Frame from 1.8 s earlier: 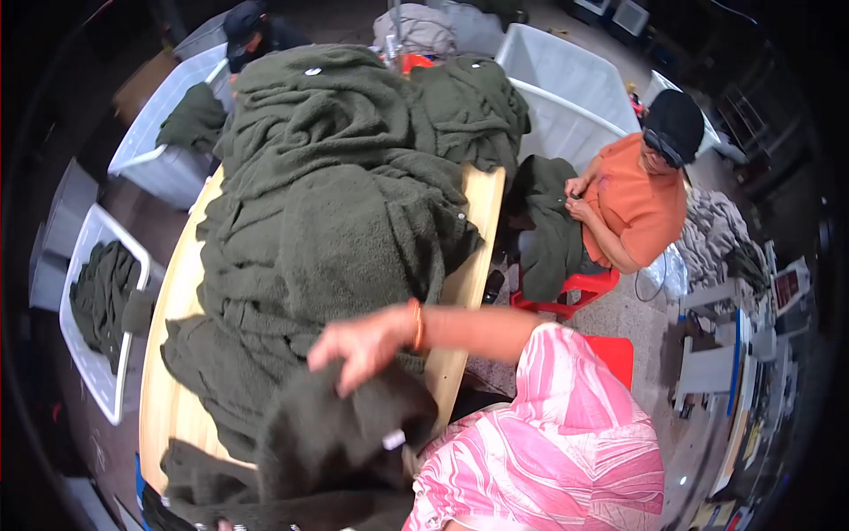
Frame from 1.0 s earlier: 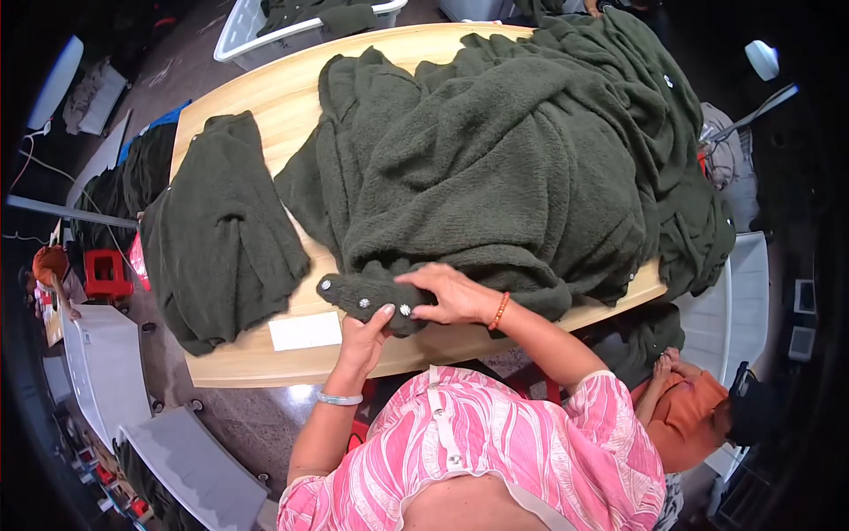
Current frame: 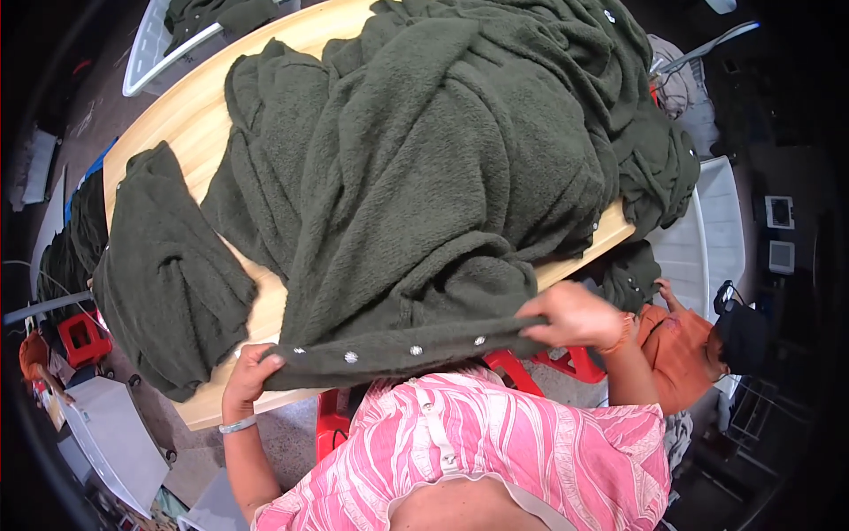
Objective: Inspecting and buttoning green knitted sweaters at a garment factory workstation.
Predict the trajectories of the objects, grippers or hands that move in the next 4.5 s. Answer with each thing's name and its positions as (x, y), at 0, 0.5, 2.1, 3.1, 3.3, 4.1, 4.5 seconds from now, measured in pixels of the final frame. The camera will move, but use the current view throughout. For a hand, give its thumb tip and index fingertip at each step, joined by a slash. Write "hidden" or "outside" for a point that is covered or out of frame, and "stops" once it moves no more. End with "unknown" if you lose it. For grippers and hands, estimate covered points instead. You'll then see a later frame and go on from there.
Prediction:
green knitted cardigan with silver buttons: (405, 232) (412, 213) (477, 198) (417, 188) (435, 169) (416, 166) (412, 150)
left hand: (281, 357)/(292, 353) (295, 300)/(305, 296) (207, 236)/(242, 186) (229, 227)/(224, 225) (189, 186)/(190, 185) (254, 136)/(252, 141) (262, 131)/(253, 134)
right hand: (534, 333)/(526, 316) (498, 226)/(500, 214) unknown

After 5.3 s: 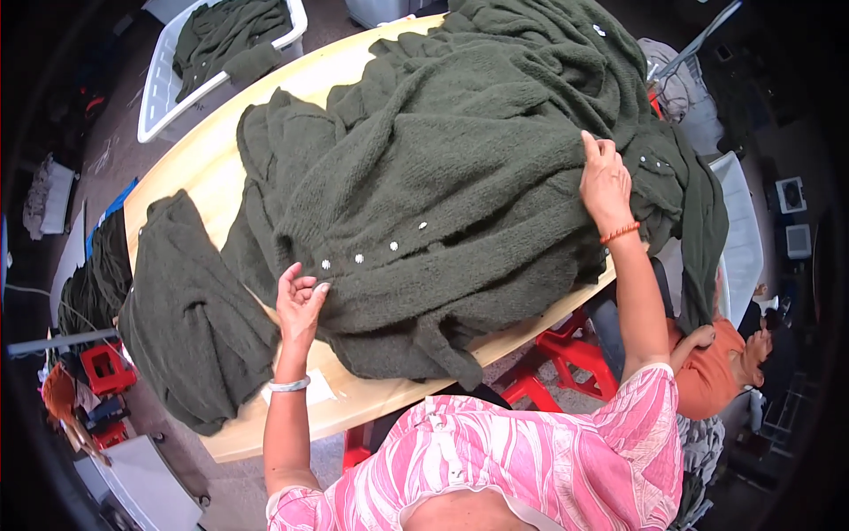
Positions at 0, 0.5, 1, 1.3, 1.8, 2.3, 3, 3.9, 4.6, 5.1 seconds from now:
green knitted cardigan with silver buttons: (444, 239) (450, 235) (445, 238) (444, 241) (462, 229) (456, 217) (463, 216) (457, 225) (445, 235) (442, 231)
left hand: (323, 285)/(303, 267) (326, 306)/(319, 299) (331, 301)/(321, 289) (330, 291)/(323, 279) (334, 264)/(326, 271) (329, 266)/(319, 271) (324, 276)/(312, 282) (323, 281)/(322, 283) (329, 289)/(332, 286) (332, 293)/(335, 280)
right hand: (588, 164)/(581, 138) (350, 309)/(337, 302) (344, 309)/(345, 305) (349, 306)/(352, 293) (340, 305)/(339, 292) (339, 289)/(335, 274) (340, 284)/(338, 273) (342, 295)/(338, 282) (345, 295)/(342, 280) (347, 294)/(346, 283)

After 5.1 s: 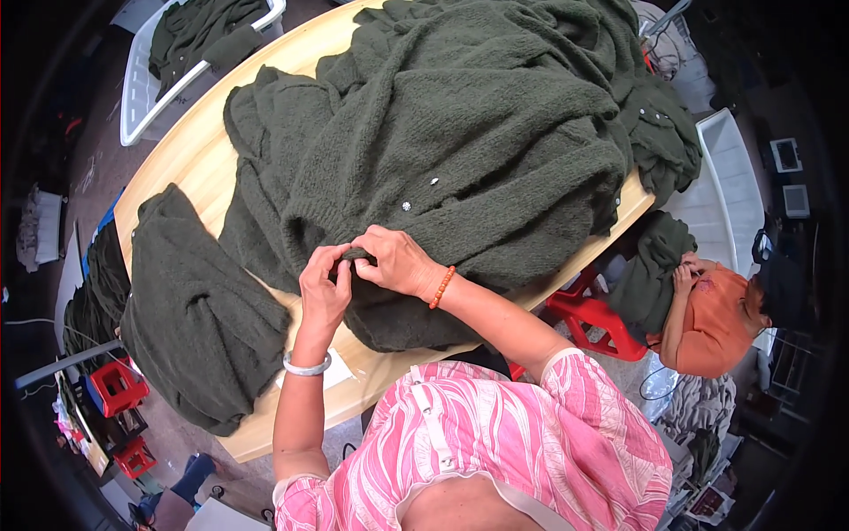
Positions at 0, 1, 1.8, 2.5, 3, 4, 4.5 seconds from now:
left hand: (345, 262)/(347, 247) (352, 260)/(354, 254) (350, 257)/(350, 254) (355, 259)/(356, 255) (351, 261)/(353, 261) (344, 262)/(345, 257) (366, 261)/(367, 258)
right hand: (362, 261)/(360, 249) (366, 265)/(358, 251) (372, 260)/(360, 249) (383, 259)/(369, 254) (382, 257)/(368, 255) (366, 267)/(360, 258) (387, 260)/(374, 256)

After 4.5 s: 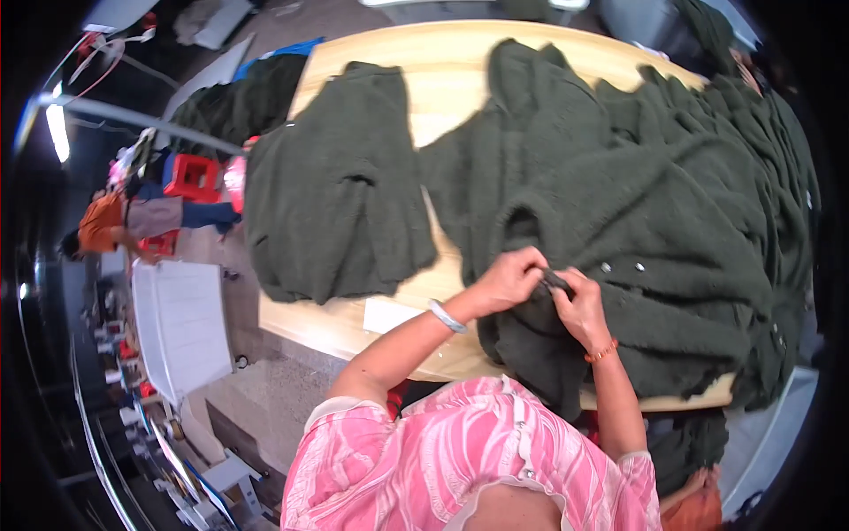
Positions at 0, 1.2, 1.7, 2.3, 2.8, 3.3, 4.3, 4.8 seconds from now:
left hand: (535, 270)/(537, 269) (523, 276)/(520, 271) (522, 279)/(518, 274) (523, 276)/(519, 270) (525, 277)/(523, 271) (527, 280)/(526, 276) (492, 253)/(492, 239) (535, 279)/(531, 265)
right hand: (554, 285)/(547, 273) (536, 279)/(534, 277) (535, 281)/(534, 270) (536, 281)/(538, 271) (534, 282)/(536, 271) (540, 280)/(543, 270) (565, 277)/(563, 273) (563, 279)/(558, 277)

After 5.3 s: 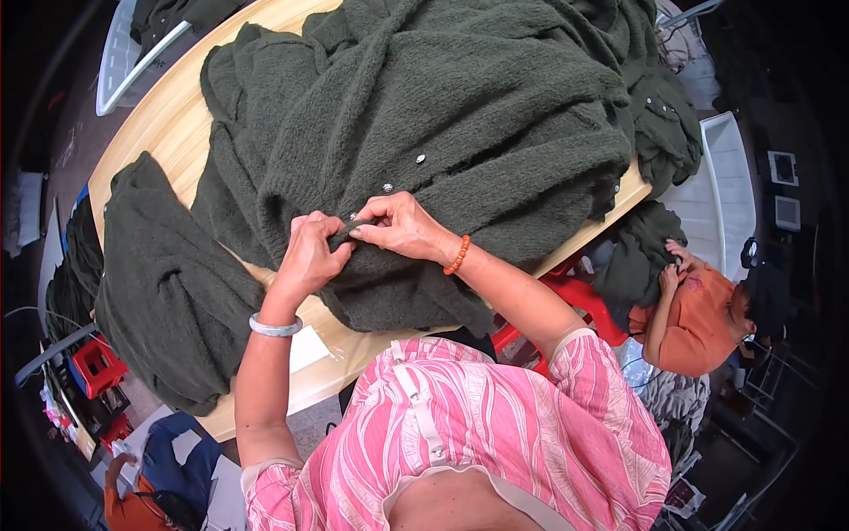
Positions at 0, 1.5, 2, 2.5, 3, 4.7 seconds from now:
left hand: (348, 243)/(336, 234) (354, 218)/(357, 222) (359, 234)/(361, 225) (349, 228)/(350, 224) (349, 220)/(351, 220) (362, 270)/(353, 264)
right hand: (360, 236)/(358, 230) (369, 233)/(367, 215) (371, 237)/(372, 224) (368, 236)/(368, 223) (363, 230)/(364, 217) (372, 268)/(378, 257)

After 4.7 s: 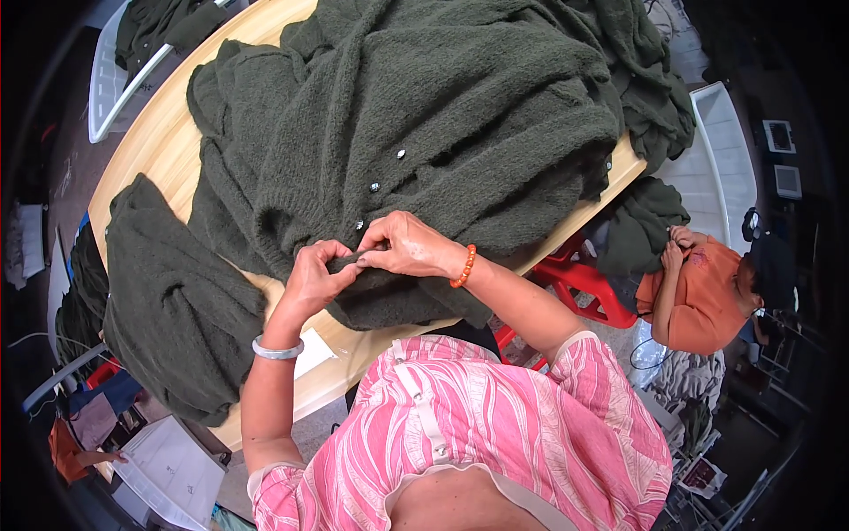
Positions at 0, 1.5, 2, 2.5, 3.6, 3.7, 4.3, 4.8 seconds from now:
left hand: (355, 269)/(347, 264) (349, 228)/(348, 224) (353, 229)/(354, 229) (352, 226)/(355, 224) (337, 227)/(342, 228) (340, 224)/(346, 226) (361, 241)/(362, 225) (367, 262)/(362, 251)
right hand: (364, 266)/(369, 255) (366, 251)/(364, 239) (372, 244)/(363, 222) (368, 243)/(358, 222) (358, 241)/(359, 235) (362, 241)/(362, 235) (374, 228)/(371, 219) (376, 249)/(376, 241)

